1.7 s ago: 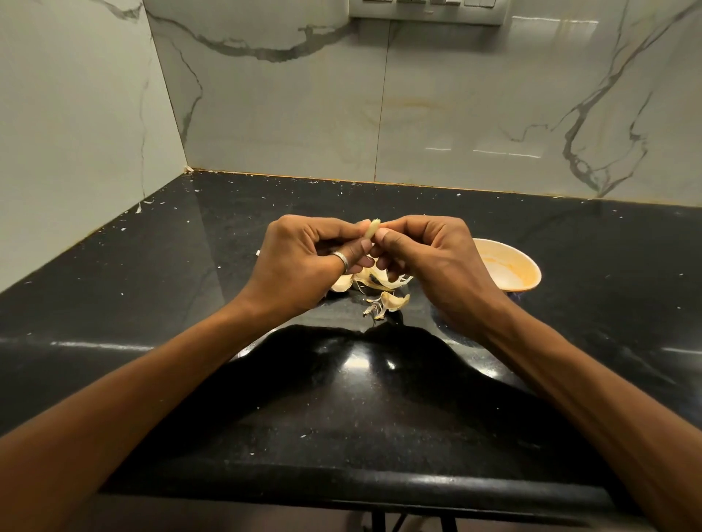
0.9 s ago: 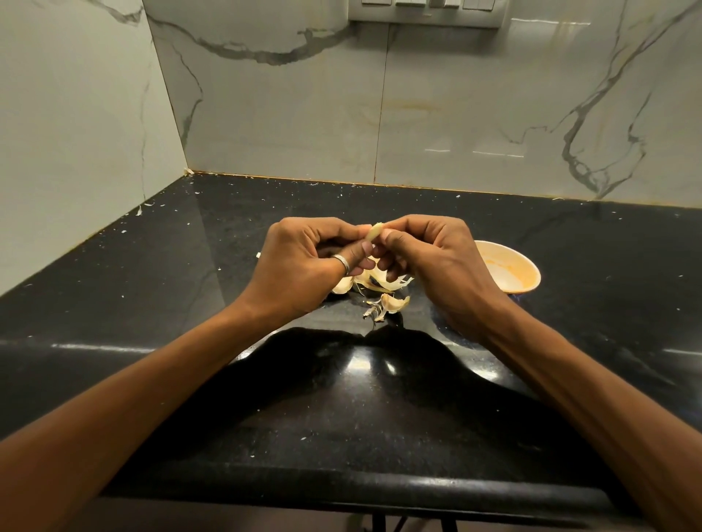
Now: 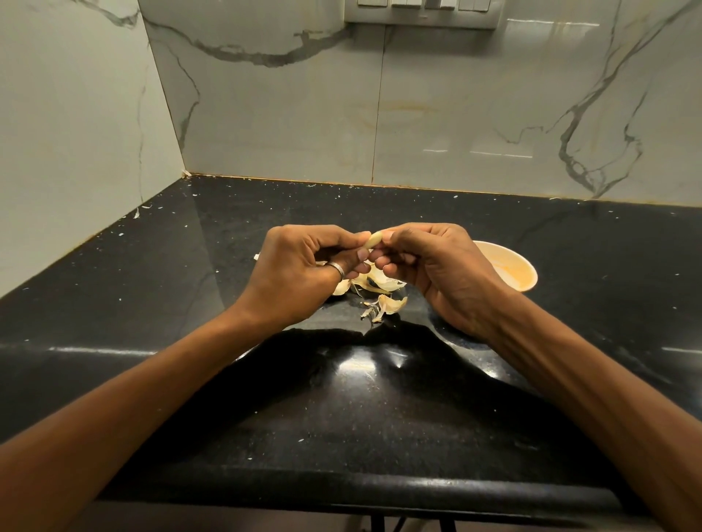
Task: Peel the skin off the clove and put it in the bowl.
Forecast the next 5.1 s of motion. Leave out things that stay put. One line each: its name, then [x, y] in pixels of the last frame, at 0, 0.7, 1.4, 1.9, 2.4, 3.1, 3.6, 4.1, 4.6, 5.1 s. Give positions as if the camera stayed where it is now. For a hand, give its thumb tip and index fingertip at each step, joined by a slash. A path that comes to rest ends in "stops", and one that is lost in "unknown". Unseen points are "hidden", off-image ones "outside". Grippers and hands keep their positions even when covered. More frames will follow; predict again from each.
left hand: [362, 255]/[368, 229] [362, 245]/[367, 215] [361, 236]/[362, 230] [360, 242]/[361, 242] [357, 245]/[363, 248] [345, 233]/[350, 236] [336, 227]/[348, 213] [360, 235]/[360, 230] [357, 239]/[359, 236] [355, 236]/[357, 238]
right hand: [388, 243]/[371, 247] [383, 235]/[371, 238] [367, 247]/[355, 232] [370, 252]/[360, 249] [370, 254]/[360, 252] [371, 242]/[366, 237] [385, 231]/[375, 230] [378, 235]/[368, 235] [374, 240]/[368, 241] [377, 241]/[367, 239]

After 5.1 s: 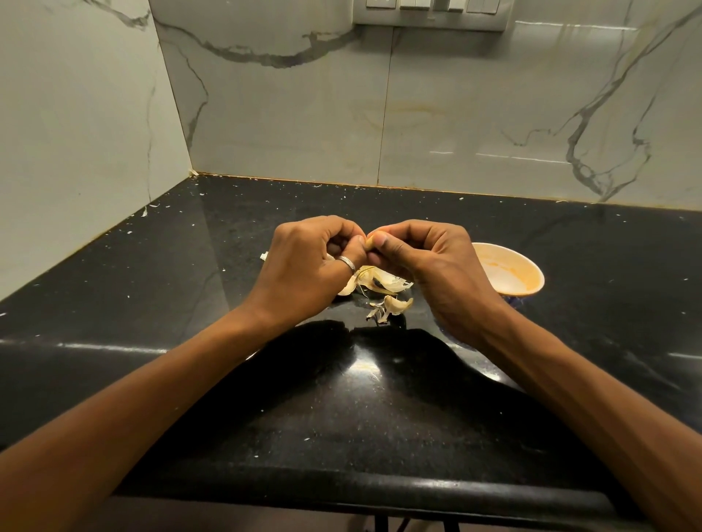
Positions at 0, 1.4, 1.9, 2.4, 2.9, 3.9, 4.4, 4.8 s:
left hand: [361, 237]/[364, 238] [356, 224]/[356, 219] [361, 237]/[364, 231] [365, 238]/[365, 239] [365, 237]/[363, 238] [368, 247]/[372, 241] [357, 248]/[355, 244] [343, 243]/[350, 233]
right hand: [383, 242]/[373, 240] [390, 224]/[378, 237] [389, 226]/[379, 238] [379, 239]/[377, 239] [383, 238]/[376, 238] [388, 244]/[378, 239] [392, 236]/[381, 233] [392, 234]/[379, 231]

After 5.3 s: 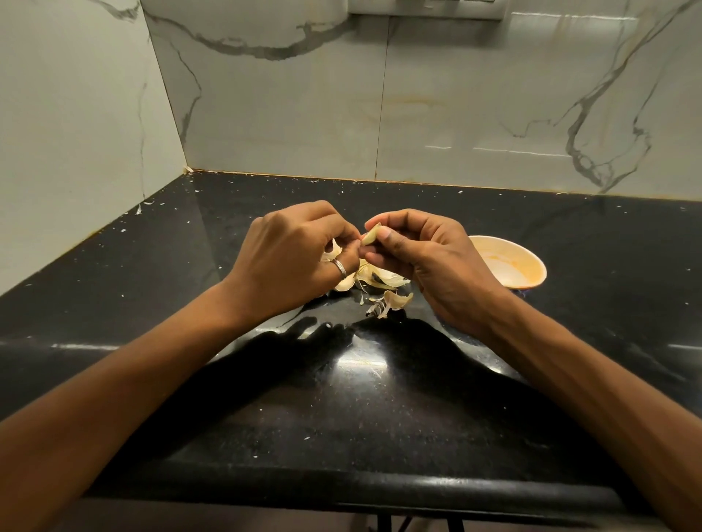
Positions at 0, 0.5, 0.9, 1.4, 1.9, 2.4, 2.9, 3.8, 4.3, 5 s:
left hand: [360, 239]/[352, 242] [358, 239]/[354, 243] [353, 243]/[350, 247] [363, 237]/[354, 242] [357, 236]/[355, 241] [366, 235]/[358, 239] [351, 232]/[349, 239] [337, 233]/[333, 238] [339, 229]/[354, 220] [351, 237]/[353, 240]
right hand: [384, 236]/[369, 229] [379, 239]/[366, 230] [379, 241]/[365, 233] [374, 244]/[366, 232] [377, 242]/[365, 231] [368, 242]/[369, 215] [368, 246]/[367, 215] [385, 229]/[383, 202] [387, 229]/[382, 215] [378, 239]/[373, 225]

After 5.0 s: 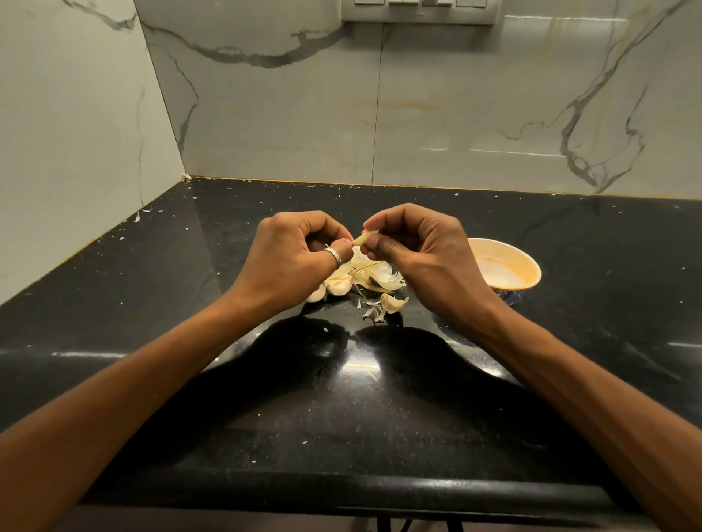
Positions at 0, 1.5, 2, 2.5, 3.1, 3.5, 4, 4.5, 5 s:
small slender garlic clove: [364, 238] [372, 238] [374, 234] [445, 222] [454, 237] [459, 247] [466, 258] hidden hidden
blue patterned bowl: [497, 272] [497, 272] [497, 272] [497, 272] [485, 277] [467, 264] stops
left hand: [348, 242]/[349, 244] [332, 233]/[339, 241] [342, 224]/[339, 239] [335, 252]/[334, 249] [312, 254]/[331, 262] [314, 256]/[333, 261] [315, 255]/[331, 259] [317, 250]/[336, 258] [318, 249]/[332, 250]
right hand: [374, 243]/[369, 229] [375, 245]/[377, 214] [380, 241]/[380, 213] [448, 219]/[441, 208] [453, 260]/[443, 264] [443, 250]/[434, 248] [469, 231]/[459, 230] [400, 238]/[393, 226] [389, 284]/[375, 277]

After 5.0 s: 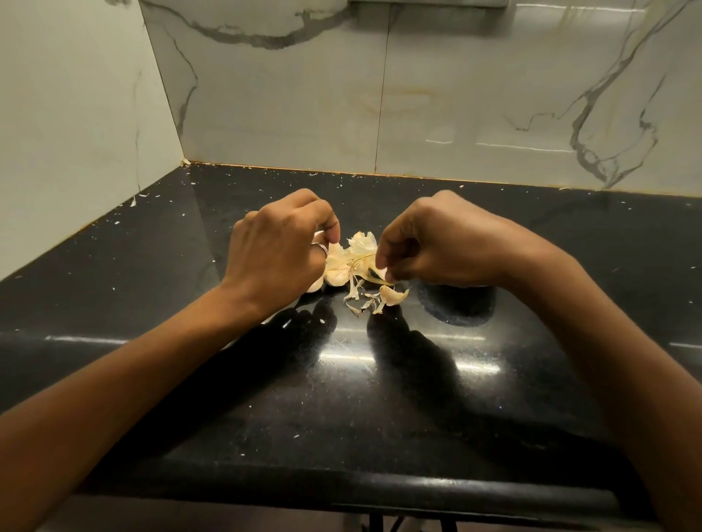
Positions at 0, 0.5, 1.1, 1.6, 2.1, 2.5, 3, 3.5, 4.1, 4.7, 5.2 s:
plump garlic clove: [393, 295] [391, 298] [375, 242] [377, 233] [382, 233] [377, 226] [369, 221] [370, 222] [366, 227] [387, 203] [378, 212]
left hand: [317, 238]/[331, 239] [341, 233]/[345, 225] [377, 248]/[365, 242] [362, 247]/[359, 249] [339, 221]/[336, 230] [342, 241]/[349, 236] [359, 228]/[359, 247] [353, 234]/[354, 244] [349, 232]/[352, 243] [344, 236]/[343, 246] [360, 221]/[355, 208]
right hand: [389, 276]/[375, 268] [386, 295]/[380, 291] [369, 252]/[371, 241] [376, 232]/[375, 226] [379, 235]/[375, 221] [378, 225]/[374, 217] [372, 220]/[372, 213] [378, 221]/[373, 212] [368, 230]/[362, 221] [387, 198]/[374, 201] [379, 204]/[366, 214]

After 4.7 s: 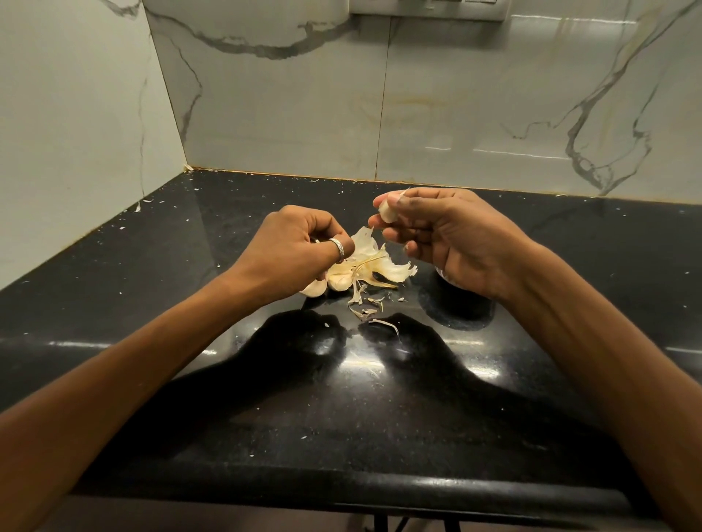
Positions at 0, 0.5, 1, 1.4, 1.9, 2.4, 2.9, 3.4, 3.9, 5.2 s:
plump garlic clove: [389, 210] [381, 218] [373, 232] [377, 225] [382, 219] [367, 238] [362, 233] [357, 233] [356, 235] [365, 251]
left hand: [348, 242]/[347, 252] [364, 227]/[358, 215] [365, 236]/[364, 230] [364, 237]/[362, 233] [365, 236]/[358, 222] [363, 233]/[360, 234] [353, 241]/[347, 229] [351, 246]/[352, 225] [345, 252]/[355, 232] [358, 241]/[355, 242]
right hand: [390, 205]/[377, 208] [382, 210]/[370, 220] [374, 226]/[362, 231] [379, 218]/[364, 221] [382, 208]/[369, 218] [360, 253]/[362, 226] [358, 242]/[357, 224] [363, 232]/[353, 218] [370, 235]/[354, 226] [365, 251]/[358, 216]

